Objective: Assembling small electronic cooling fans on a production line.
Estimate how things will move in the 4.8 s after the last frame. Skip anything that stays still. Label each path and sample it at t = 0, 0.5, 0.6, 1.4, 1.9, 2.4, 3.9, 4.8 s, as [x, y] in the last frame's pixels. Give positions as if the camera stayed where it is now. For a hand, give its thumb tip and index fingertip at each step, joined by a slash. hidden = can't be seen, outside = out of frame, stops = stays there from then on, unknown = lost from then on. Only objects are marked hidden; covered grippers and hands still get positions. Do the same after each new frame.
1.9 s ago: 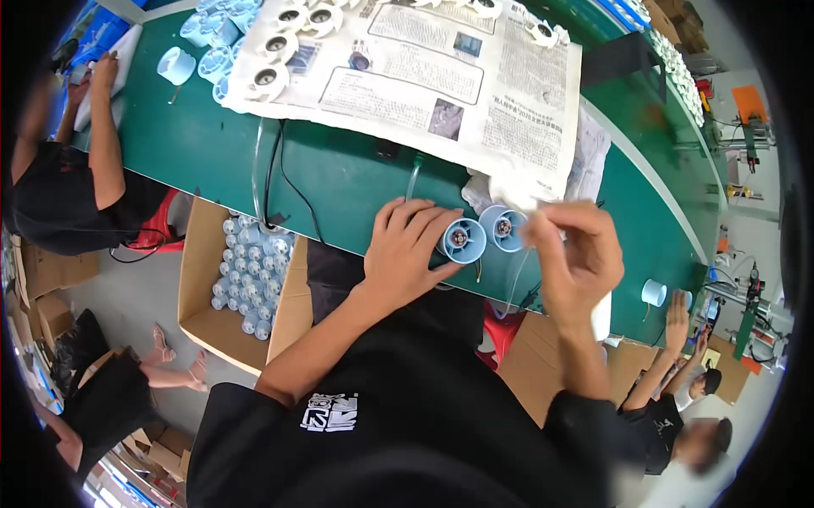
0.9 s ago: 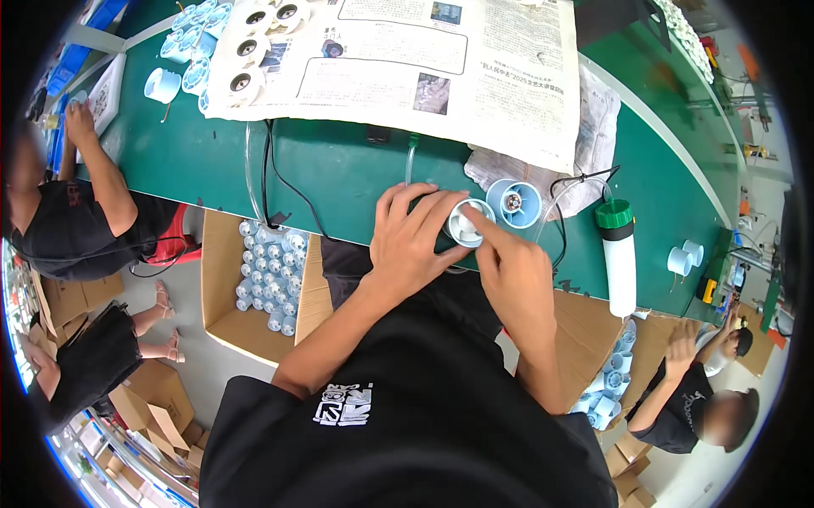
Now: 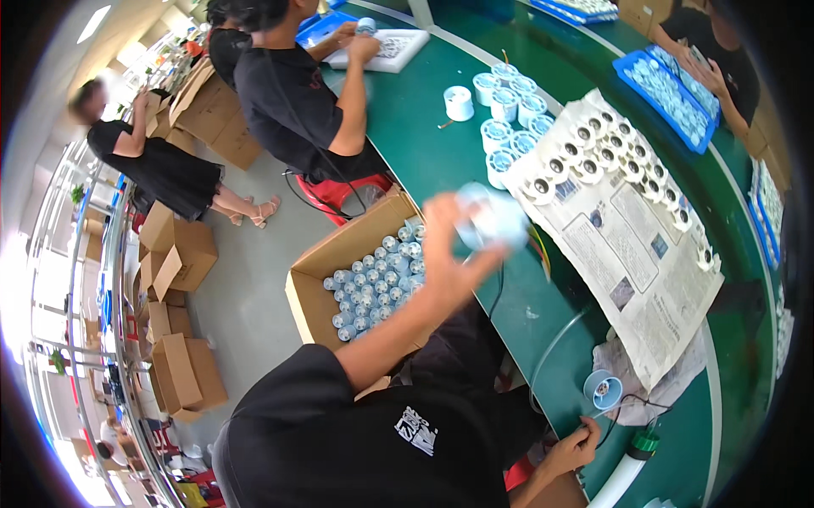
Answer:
light blue fan housing: [491, 218] [438, 106] [433, 106] stops
light blue fan housing: [603, 389] [603, 389] [603, 389] [603, 389] [566, 368] [572, 375] stops
white fan impeller: [483, 218] [435, 102] [431, 99] stops
white fan impeller: [653, 192] [653, 192] [653, 192] [653, 192] [653, 192] [648, 190] [575, 376] [574, 373]
left hand: [505, 242]/[484, 202] [452, 122]/[421, 106] [439, 122]/[413, 107] [578, 413]/[605, 367] [554, 385]/[574, 347] [557, 390]/[581, 355] [550, 386]/[577, 357] [556, 390]/[582, 363]
right hand: [588, 430]/[585, 421] [596, 412]/[593, 404] [596, 405]/[592, 397] [590, 444]/[591, 431] [659, 375]/[660, 357] [650, 220]/[646, 206] [579, 388]/[576, 394] [620, 411]/[593, 431]

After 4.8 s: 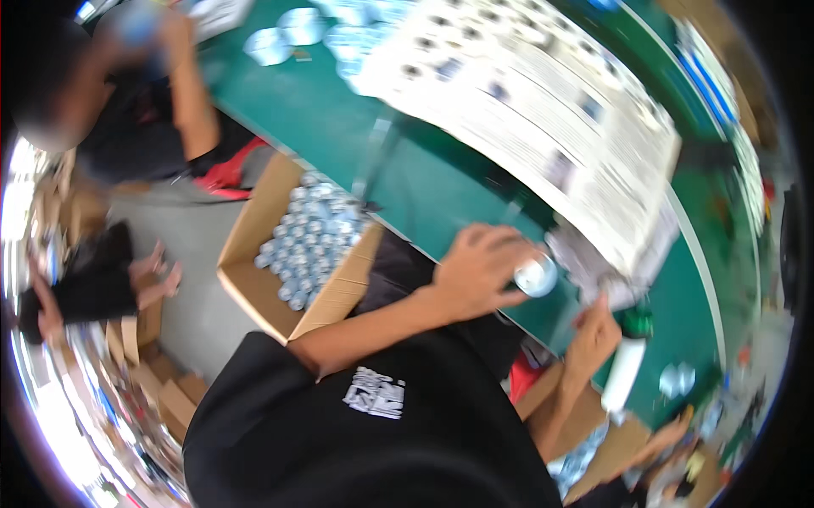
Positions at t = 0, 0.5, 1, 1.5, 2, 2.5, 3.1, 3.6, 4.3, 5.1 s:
light blue fan housing: [535, 273] [345, 166] [327, 98] [304, 77] [292, 39] [283, 43] stops
light blue fan housing: [670, 382] [670, 382] [670, 382] [670, 382] [670, 382] [670, 382] [670, 382] [659, 378] [520, 298] [553, 271]
light blue fan housing: [684, 376] [684, 376] [684, 376] [684, 376] [684, 376] [684, 376] [684, 376] [678, 382] [569, 294] hidden
white fan impeller: [533, 273] [329, 173] [323, 95] [297, 74] [286, 33] [275, 38] stops
left hand: [521, 293]/[539, 258] [386, 182]/[323, 139] [357, 112]/[317, 92] [334, 92]/[293, 80] [319, 51]/[284, 55] [304, 116]/[280, 98] [288, 95]/[292, 88] [291, 95]/[294, 87] [307, 142]/[300, 126] [542, 299]/[551, 252]
right hand: [601, 299]/[578, 326] [581, 290]/[562, 304] [585, 288]/[570, 317] [589, 292]/[573, 317] [590, 295]/[559, 314] [573, 304]/[546, 318] [677, 397]/[682, 394] [668, 386]/[677, 386] [548, 305]/[559, 316] [575, 286]/[585, 286]

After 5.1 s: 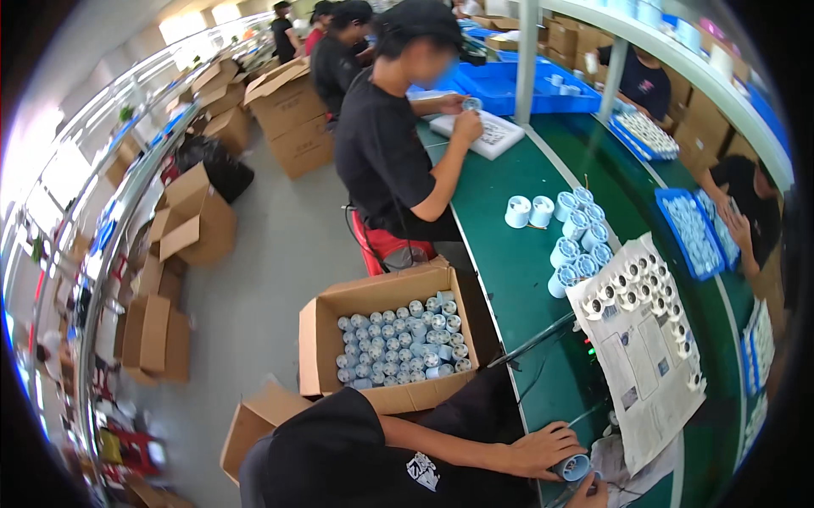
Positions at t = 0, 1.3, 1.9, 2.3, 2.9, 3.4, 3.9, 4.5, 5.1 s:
light blue fan housing: [574, 466] [559, 465] [553, 468] [559, 474] stops
left hand: [557, 480]/[584, 449] [549, 474]/[572, 446] [545, 476]/[578, 451] [537, 481]/[579, 452] [546, 479]/[581, 453] stops
right hand: [592, 473]/[595, 479] outside unknown

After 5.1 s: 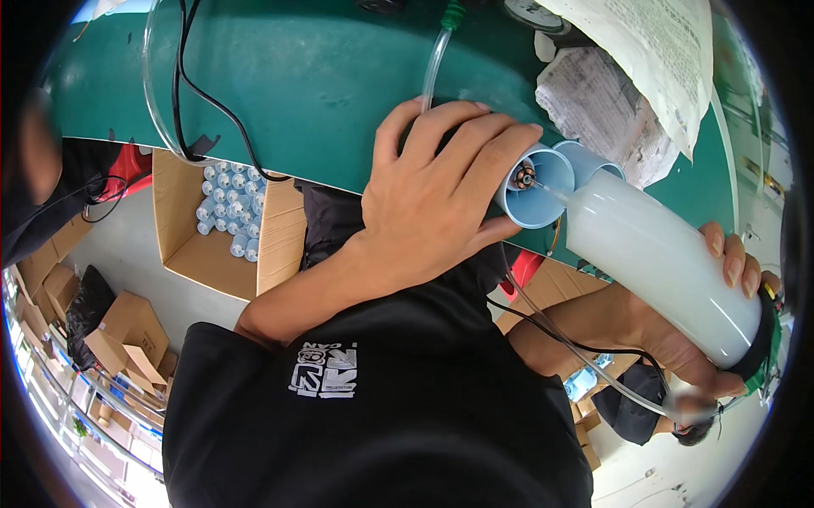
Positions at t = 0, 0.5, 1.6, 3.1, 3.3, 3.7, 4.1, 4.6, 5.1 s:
light blue fan housing: [535, 185] [533, 185] [525, 184] hidden [530, 180] [515, 178] [532, 153] [531, 130] [552, 155]
light blue fan housing: [590, 165] [590, 165] [590, 165] [590, 186] stops
white glue dispenser with green cap: [668, 268] [662, 296] [690, 311] [684, 304] [694, 342] [673, 203] hidden hidden hidden
left hand: [507, 201]/[531, 136] [508, 202]/[529, 133] [503, 209]/[537, 125] [556, 219]/[592, 158] [548, 230]/[605, 130] [492, 204]/[514, 134] [515, 181]/[523, 110] [531, 166]/[524, 90] [537, 183]/[536, 107]
right hand: [711, 426]/[766, 289] [665, 477]/[767, 331] [701, 442]/[761, 345] [689, 451]/[758, 341] [702, 441]/[745, 358] [654, 202]/[691, 205] unknown

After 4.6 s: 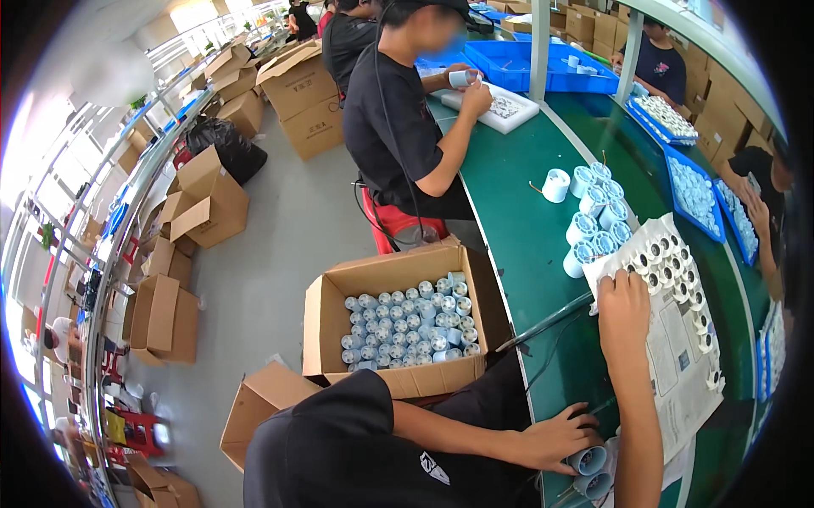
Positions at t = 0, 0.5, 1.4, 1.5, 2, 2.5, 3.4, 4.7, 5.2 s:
light blue fan housing: [588, 457] [586, 471] [572, 467] [571, 466] [573, 464] [567, 334] [539, 192] stops
white fan impeller: [608, 278] [626, 328] [585, 463] [584, 462] [577, 463] [560, 327] [536, 183] stops
white fan impeller: [655, 284] [655, 284] [655, 284] [655, 284] [655, 284] [655, 284] [654, 286] [599, 484] [605, 477]
left hand: [571, 474]/[599, 442] [566, 483]/[596, 451] [548, 470]/[589, 451] [547, 470]/[587, 451] [546, 468]/[589, 450] [562, 363]/[559, 293] [556, 429]/[567, 426] [559, 488]/[596, 468] [562, 484]/[593, 469]
right hand: [611, 298]/[610, 288] [621, 351]/[624, 344] [573, 480]/[572, 483] [575, 479]/[577, 481] [587, 492]/[571, 503] outside [646, 304]/[643, 291] [596, 498]/[593, 503] outside

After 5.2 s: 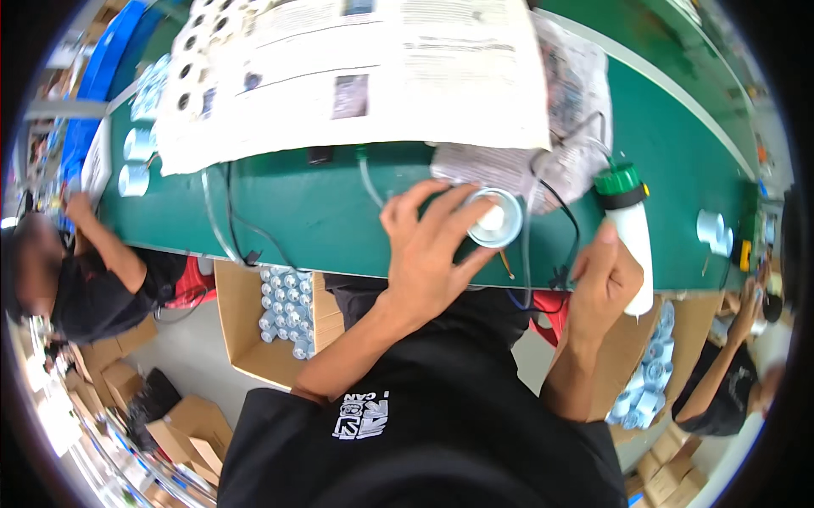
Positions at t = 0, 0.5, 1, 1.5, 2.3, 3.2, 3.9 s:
light blue fan housing: [493, 217] [137, 243] [148, 198] [151, 174] stops
light blue fan housing: [710, 226] [710, 226] [710, 226] [710, 226] [469, 268] [476, 237] [485, 231]
light blue fan housing: [722, 241] [722, 241] [722, 241] [722, 241] [511, 222] [514, 213] [514, 213]
white fan impeller: [492, 217] [144, 239] hidden hidden [134, 173] hidden hidden
white glue dispenser with green cap: [628, 235] [628, 235] [628, 235] [628, 235] [628, 235] [729, 347] [628, 190]
left hand: [490, 247]/[487, 205] [181, 225]/[140, 233] [168, 200]/[157, 199] [174, 186]/[172, 176] [464, 304]/[442, 239] [469, 256]/[456, 193] [473, 253]/[457, 193]
right hand: [599, 227]/[581, 268] [610, 234]/[589, 263] [567, 244]/[563, 263] [730, 243]/[728, 257] [499, 263]/[517, 253] [725, 364]/[750, 310] [765, 248]/[712, 98]

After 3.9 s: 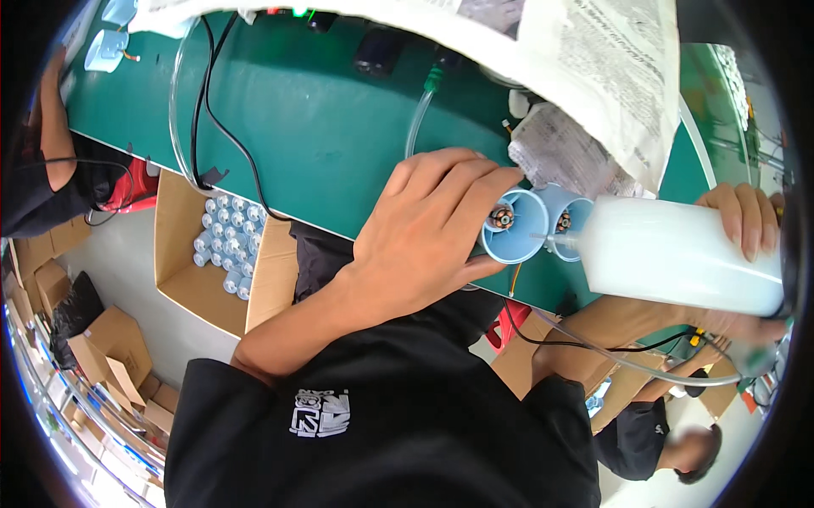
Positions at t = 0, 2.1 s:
white glue dispenser with green cap: [687, 257] [696, 280]
left hand: [494, 246]/[516, 174] [500, 249]/[536, 177]
right hand: [765, 365]/[783, 235] [774, 302]/[762, 208]

